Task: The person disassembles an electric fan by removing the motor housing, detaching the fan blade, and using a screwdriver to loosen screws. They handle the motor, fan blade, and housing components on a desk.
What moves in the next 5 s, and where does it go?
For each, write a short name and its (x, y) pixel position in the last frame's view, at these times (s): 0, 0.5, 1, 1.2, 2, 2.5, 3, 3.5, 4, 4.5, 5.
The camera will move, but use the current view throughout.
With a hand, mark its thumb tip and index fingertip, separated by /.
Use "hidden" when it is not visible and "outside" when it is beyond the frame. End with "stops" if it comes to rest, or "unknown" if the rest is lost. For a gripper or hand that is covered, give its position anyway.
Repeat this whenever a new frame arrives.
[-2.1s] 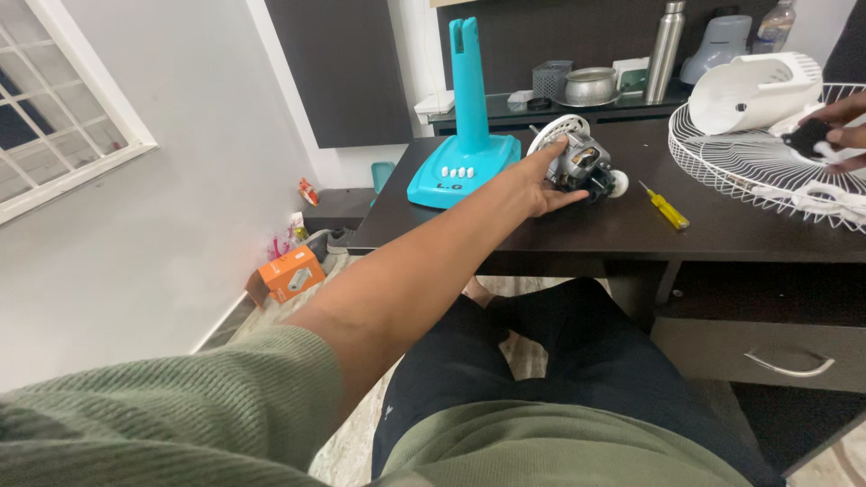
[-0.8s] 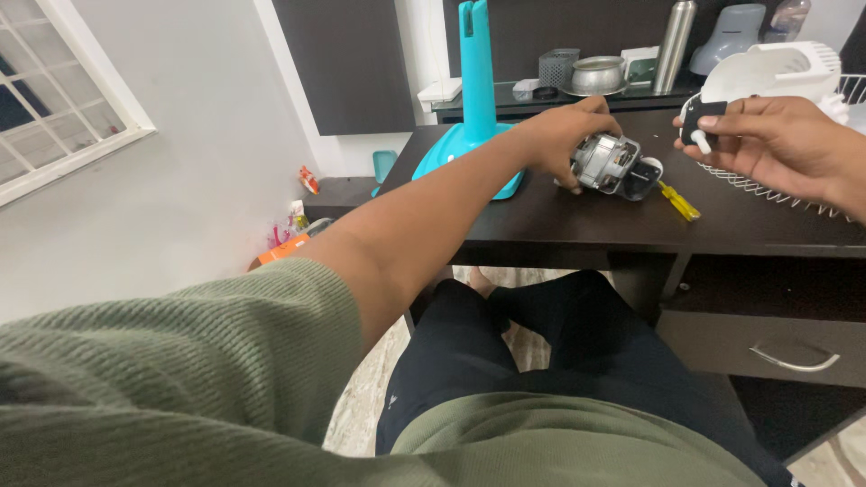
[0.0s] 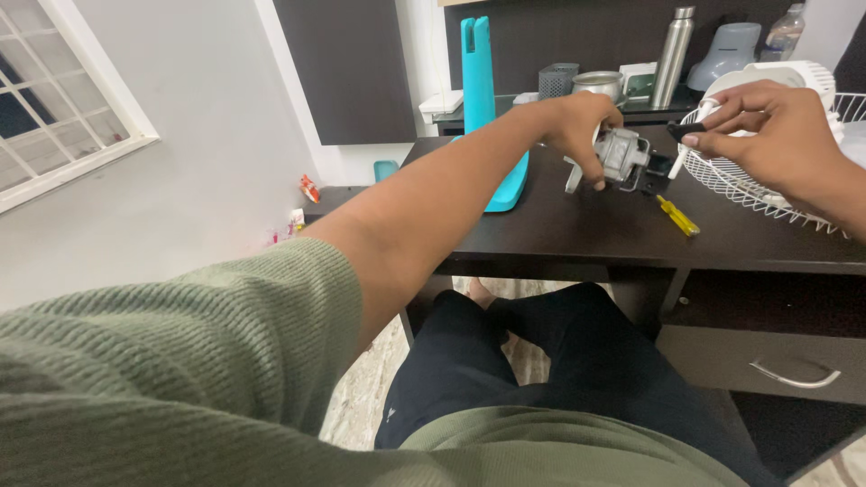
metal fan motor with white round plate: (616, 156) (615, 143) (618, 140) (617, 139) (610, 135) stops
black gearbox cover with white knob: (686, 133) (684, 126) (672, 123) (673, 121) (659, 136) (661, 126) (667, 131) stops
left hand: (593, 184)/(609, 135) (597, 167)/(605, 135) (600, 159)/(591, 139) (600, 157)/(594, 141) (599, 155)/(594, 140) (595, 152)/(588, 137) (595, 156)/(591, 140) stops
right hand: (693, 145)/(706, 136) (694, 134)/(705, 130) (694, 136)/(698, 128) (699, 132)/(704, 125) (671, 164)/(681, 146) (653, 148)/(685, 99) (677, 162)/(659, 98) (689, 109)/(710, 110) (657, 151)/(697, 111) (662, 162)/(692, 106) (689, 146)/(681, 107)

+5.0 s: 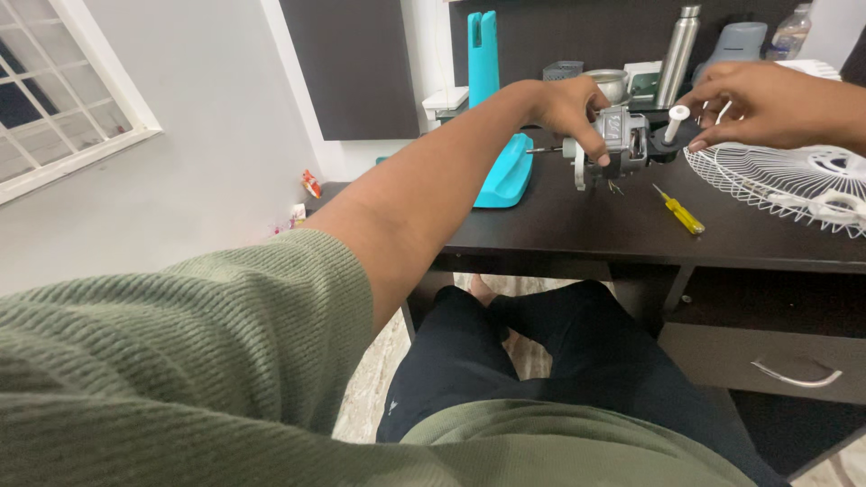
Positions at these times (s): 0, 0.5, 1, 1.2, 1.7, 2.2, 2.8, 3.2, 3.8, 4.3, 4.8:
metal fan motor with white round plate: (616, 141) (614, 137) (610, 143) (609, 148) (614, 149) (626, 155) (625, 165) (623, 157) (637, 145) (639, 137) (635, 137)
black gearbox cover with white knob: (673, 133) (672, 128) (661, 127) (654, 133) (660, 132) (677, 152) (684, 175) (702, 160) (713, 106) (704, 105) (687, 123)
left hand: (598, 159)/(600, 136) (594, 159)/(603, 137) (600, 182)/(595, 128) (600, 187)/(596, 125) (605, 189)/(599, 125) (608, 193)/(618, 127) (593, 188)/(627, 139) (596, 181)/(615, 136) (618, 163)/(613, 141) (620, 157)/(613, 139) (618, 153)/(612, 140)
right hand: (696, 147)/(689, 107) (694, 143)/(691, 102) (692, 121)/(687, 111) (682, 124)/(680, 118) (685, 118)/(681, 115) (702, 143)/(695, 136) (685, 188)/(680, 156) (723, 163)/(712, 140) (733, 82)/(715, 87) (712, 83)/(694, 88) (696, 142)/(691, 110)

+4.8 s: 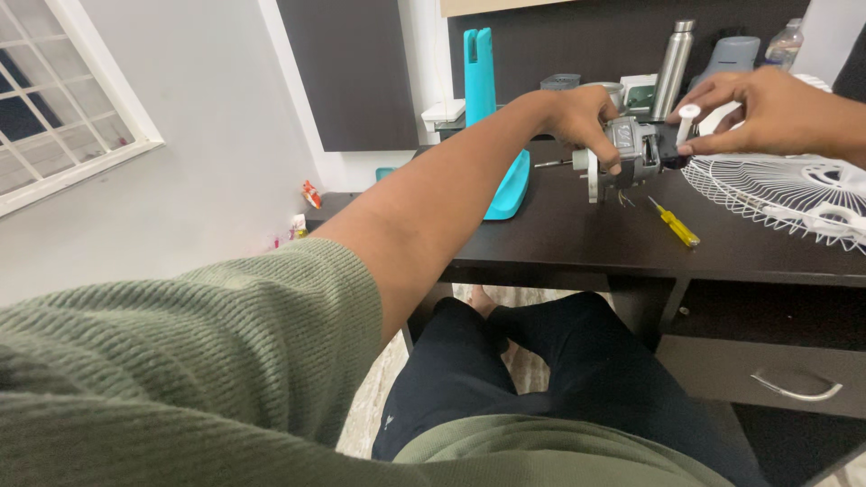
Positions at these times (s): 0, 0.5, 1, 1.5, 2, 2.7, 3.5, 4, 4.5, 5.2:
metal fan motor with white round plate: (626, 152) (622, 153) (612, 169) (607, 170) (610, 165) (598, 178) (593, 185) (593, 182) stops
black gearbox cover with white knob: (677, 138) (673, 141) (659, 167) (655, 171) (654, 168) (648, 173) (646, 173) (643, 166) stops
left hand: (610, 167)/(604, 155) (606, 173)/(601, 157) (594, 203)/(600, 151) (588, 207)/(602, 145) (588, 197)/(601, 143) (638, 160)/(641, 134) (636, 167)/(618, 160) (636, 162)/(616, 154) stops
right hand: (686, 156)/(680, 125) (676, 171)/(673, 125) (661, 196)/(643, 152) (650, 196)/(687, 134) (644, 199)/(667, 146) (646, 196)/(663, 159) (649, 198)/(668, 163) (730, 148)/(727, 132) (749, 197)/(755, 186) (755, 175)/(751, 175)

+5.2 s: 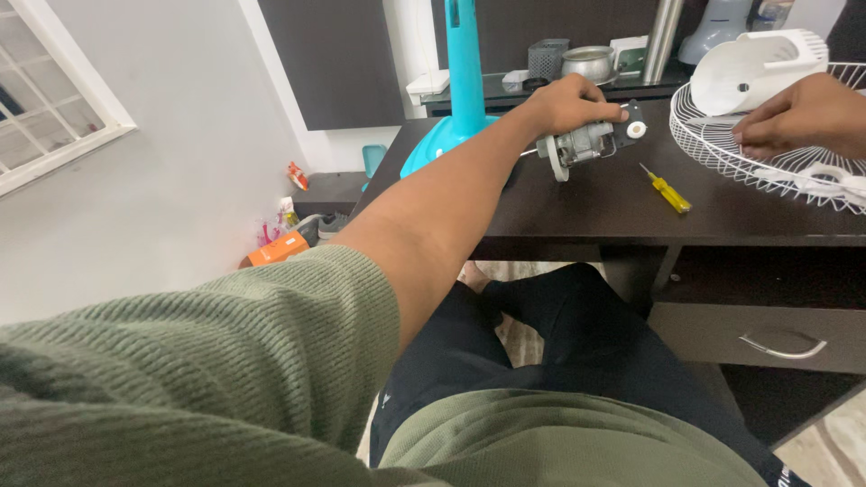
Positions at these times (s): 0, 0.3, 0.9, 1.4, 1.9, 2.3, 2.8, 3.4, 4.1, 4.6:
black gearbox cover with white knob: (632, 123) (630, 123) (634, 124) (642, 141) (639, 130) stops
small metal screw: hidden (746, 144) (724, 121) (735, 140) (759, 136) (751, 134) (744, 136) hidden hidden hidden
left hand: (622, 122)/(601, 118) (622, 122)/(602, 121) (627, 122)/(603, 110) (636, 140)/(611, 118) (629, 126)/(603, 109) stops
right hand: (746, 135)/(742, 135) (749, 130)/(753, 129) (737, 99)/(734, 103) (747, 116)/(740, 121) (764, 113)/(755, 117) (761, 116)/(749, 115) (755, 116)/(747, 114) (755, 123)/(750, 118) (726, 133)/(730, 133) (638, 126)/(645, 105)

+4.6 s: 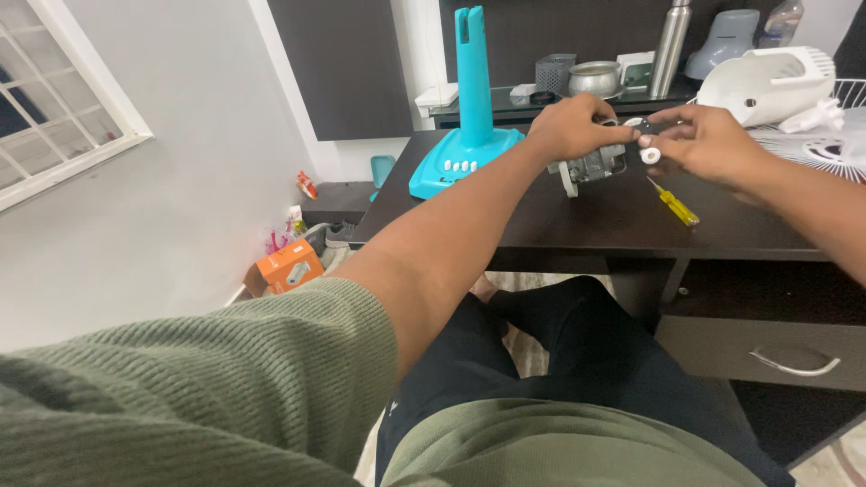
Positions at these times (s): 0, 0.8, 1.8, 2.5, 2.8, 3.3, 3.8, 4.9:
metal fan motor with white round plate: (593, 161) (598, 162) (601, 158) (599, 157) (601, 130) (590, 132) (596, 135) (623, 141)
black gearbox cover with white knob: (645, 139) (652, 143) (656, 155) (652, 154) (650, 105) (630, 100) (633, 101) (616, 90)
left hand: (632, 139)/(607, 122) (640, 141)/(611, 125) (578, 102)/(567, 98) (580, 205)/(576, 112) (602, 169)/(560, 114) (600, 114)/(578, 149) (617, 122)/(572, 141) (619, 150)/(603, 62)
right hand: (644, 143)/(651, 122) (660, 143)/(653, 133) (664, 156)/(659, 152) (663, 154)/(658, 137) (663, 98)/(656, 90) (637, 83)/(637, 82) (644, 101)/(649, 89) (629, 105)/(621, 90)

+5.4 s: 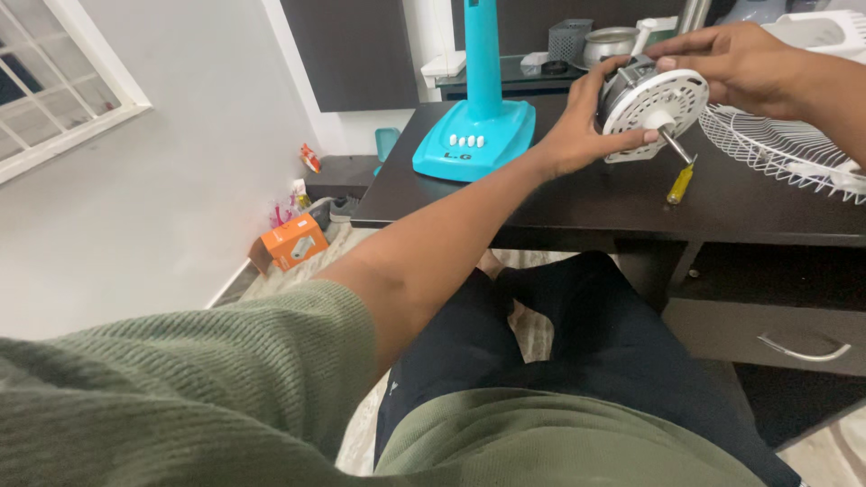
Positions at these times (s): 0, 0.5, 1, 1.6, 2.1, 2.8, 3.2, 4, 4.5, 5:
metal fan motor with white round plate: (651, 106) (628, 95) (628, 97) (631, 104) (618, 102) (641, 131) (634, 131) (634, 131) (625, 127) (661, 103)
black gearbox cover with white knob: (639, 54) (597, 44) (600, 43) (600, 51) (576, 80) (591, 106) (594, 105) (594, 105) (600, 99) (607, 94)
white plastic motor housing: (819, 32) (819, 32) (741, 53) (748, 50) (722, 20) (715, 7) (626, 11) (488, 57) (530, 80) (523, 58)
left hand: (647, 144)/(619, 58) (629, 137)/(584, 58) (626, 142)/(587, 59) (629, 149)/(588, 70) (628, 126)/(573, 109) (634, 166)/(588, 141) (595, 84)/(517, 27) (505, 115)/(429, 66) (535, 138)/(488, 62) (525, 108)/(464, 50)
right hand: (666, 66)/(649, 56) (669, 61)/(670, 58) (726, 69)/(743, 59) (745, 45)/(758, 40) (759, 24)/(759, 26) (752, 17)/(750, 20) (677, 49)/(665, 50) (595, 182)/(653, 77) (602, 171)/(651, 85) (622, 125)/(690, 73)

